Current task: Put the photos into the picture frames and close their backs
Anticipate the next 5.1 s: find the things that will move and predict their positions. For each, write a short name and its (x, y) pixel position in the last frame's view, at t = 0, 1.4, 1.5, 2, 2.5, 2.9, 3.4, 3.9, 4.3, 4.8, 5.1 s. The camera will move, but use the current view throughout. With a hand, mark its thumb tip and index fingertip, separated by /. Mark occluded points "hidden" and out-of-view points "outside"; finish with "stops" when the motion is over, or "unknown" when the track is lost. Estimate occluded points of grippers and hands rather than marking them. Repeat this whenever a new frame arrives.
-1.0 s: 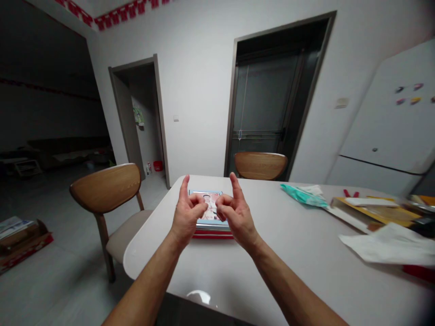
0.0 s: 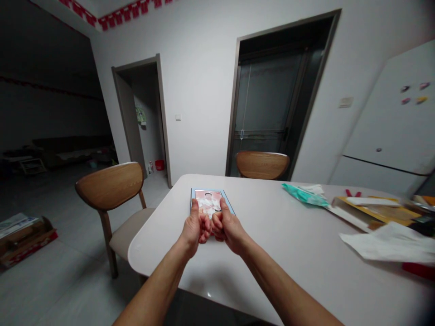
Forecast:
light blue picture frame: (211, 205) (225, 282) (223, 274) (219, 258) (216, 258) (217, 259) (216, 259) (216, 259) (217, 260) (223, 260) (229, 277)
brown backing board of the blue frame: hidden (225, 278) (223, 272) (215, 258) (215, 258) (215, 258) (215, 258) (215, 258) (215, 258) (221, 257) (219, 245)
right hand: (220, 198)/(221, 225) (242, 256)/(237, 242) (240, 252)/(237, 242) (224, 250)/(221, 246) (223, 279)/(216, 271) (215, 281)/(214, 282) (201, 260)/(199, 259) (207, 238)/(205, 237) (210, 233)/(208, 229) (227, 268)/(222, 253) (225, 255)/(219, 241)

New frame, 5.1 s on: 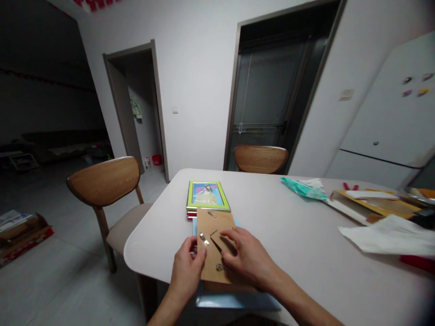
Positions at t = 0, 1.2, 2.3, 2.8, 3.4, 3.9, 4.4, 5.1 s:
light blue picture frame: (230, 276) (232, 256) (238, 263) (233, 260) stops
brown backing board of the blue frame: (220, 244) (167, 251) (167, 251) (167, 251) (167, 251) (167, 251) (168, 252) (202, 253)
pink photo of a person in white: hidden (230, 250) (201, 260) (194, 227) (248, 259) (236, 256) (230, 257) (232, 236)
left hand: (204, 248)/(202, 240) (250, 287)/(242, 251) (189, 298)/(195, 268) (180, 247)/(184, 236) (221, 289)/(217, 261) (231, 316)/(229, 286) (178, 302)/(185, 265) (196, 285)/(196, 266)
right hand: (226, 253)/(219, 238) (247, 234)/(247, 217) (256, 247)/(254, 238) (220, 249)/(214, 246) (259, 239)/(249, 223) (244, 239)/(241, 223) (219, 251)/(215, 238) (235, 282)/(217, 251)

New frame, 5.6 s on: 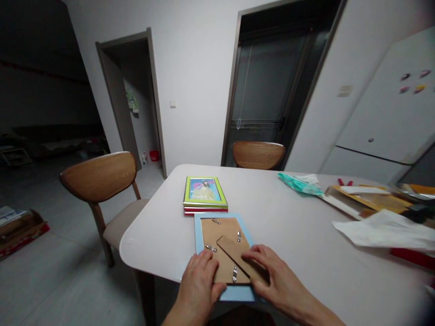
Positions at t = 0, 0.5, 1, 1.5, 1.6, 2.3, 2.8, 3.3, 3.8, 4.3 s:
left hand: (220, 287)/(220, 266) (222, 312)/(220, 283) (215, 306)/(215, 284) (214, 307)/(214, 282) (214, 307)/(214, 281) (213, 305)/(215, 276) (211, 308)/(212, 275) (212, 308)/(214, 279) (213, 309)/(213, 278) (211, 311)/(214, 272)
right hand: (257, 277)/(241, 259) (247, 277)/(234, 261) (235, 290)/(222, 284) (238, 266)/(224, 257) (239, 251)/(228, 242) (245, 247)/(235, 248) (243, 243)/(231, 234) (205, 253)/(205, 262) (215, 227)/(214, 229) (213, 218)/(217, 220)

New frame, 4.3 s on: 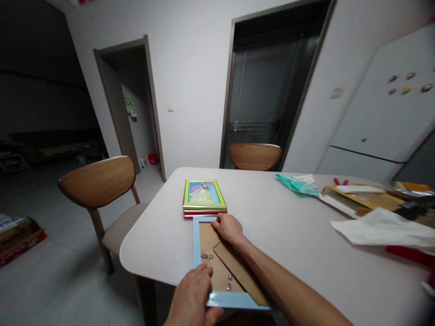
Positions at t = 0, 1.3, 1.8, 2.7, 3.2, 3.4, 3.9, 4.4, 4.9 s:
light blue picture frame: (224, 258) (276, 229) (282, 230) stops
lime green picture frame: (204, 194) (204, 194) (204, 194) (207, 198) (224, 218) (219, 250) (217, 258) stops
brown backing board of the green frame: hidden hidden hidden hidden (223, 226) (224, 246) (216, 254) (214, 256) (214, 256)
left hand: (213, 314)/(215, 275) (256, 250)/(248, 227) (262, 257)/(263, 239) (197, 220)/(196, 209) (220, 234)/(207, 210) (207, 244)/(197, 221) (190, 263)/(181, 239) (190, 270)/(183, 243) (187, 269)/(185, 244)
right hand: (213, 220)/(217, 222) (297, 226)/(298, 217) (302, 228)/(296, 222) (230, 202)/(227, 202) (242, 253)/(234, 229) (235, 298)/(220, 266) (201, 311)/(189, 278) (233, 246)/(228, 244) (208, 230)/(208, 232)

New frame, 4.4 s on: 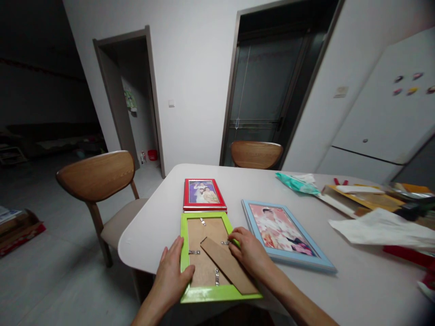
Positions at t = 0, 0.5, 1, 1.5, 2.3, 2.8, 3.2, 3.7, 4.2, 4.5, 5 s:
right hand: (231, 242)/(226, 241) (207, 226)/(207, 228) (203, 225)/(199, 224) (192, 253)/(190, 250) (193, 259)/(192, 258) (192, 259)/(193, 258) (191, 257)/(192, 255) (192, 259)/(192, 257) (208, 254)/(202, 255) (219, 286)/(214, 279) (216, 266)/(213, 255)

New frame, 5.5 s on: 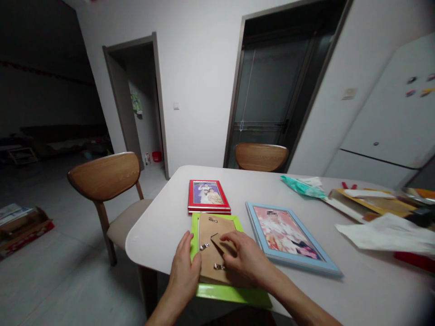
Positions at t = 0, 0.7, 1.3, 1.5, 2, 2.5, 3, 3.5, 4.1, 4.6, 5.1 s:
brown backing board of the green frame: (222, 248) (161, 246) (158, 243) stops
photo of a woman in a yellow dress: hidden (220, 253) (227, 251) (221, 245) (184, 242) (190, 250) (191, 249) (190, 248) (196, 230) (232, 246) (229, 249)
left hand: (198, 254)/(194, 235) (149, 246)/(151, 238) (181, 257)/(180, 234) (236, 283)/(230, 245) (169, 251)/(165, 231) (171, 271)/(170, 252) (183, 280)/(195, 260) (185, 278)/(196, 257) (182, 238)/(186, 231) (207, 257)/(198, 237) (214, 284)/(216, 261)
right hand: (228, 255)/(219, 243) (243, 251)/(241, 236) (250, 242)/(247, 223) (245, 238)/(244, 217) (248, 245)/(246, 229) (245, 247)/(243, 237) (233, 251)/(228, 242) (210, 249)/(205, 233) (216, 234)/(211, 229) (247, 230)/(236, 225) (239, 230)/(230, 223)

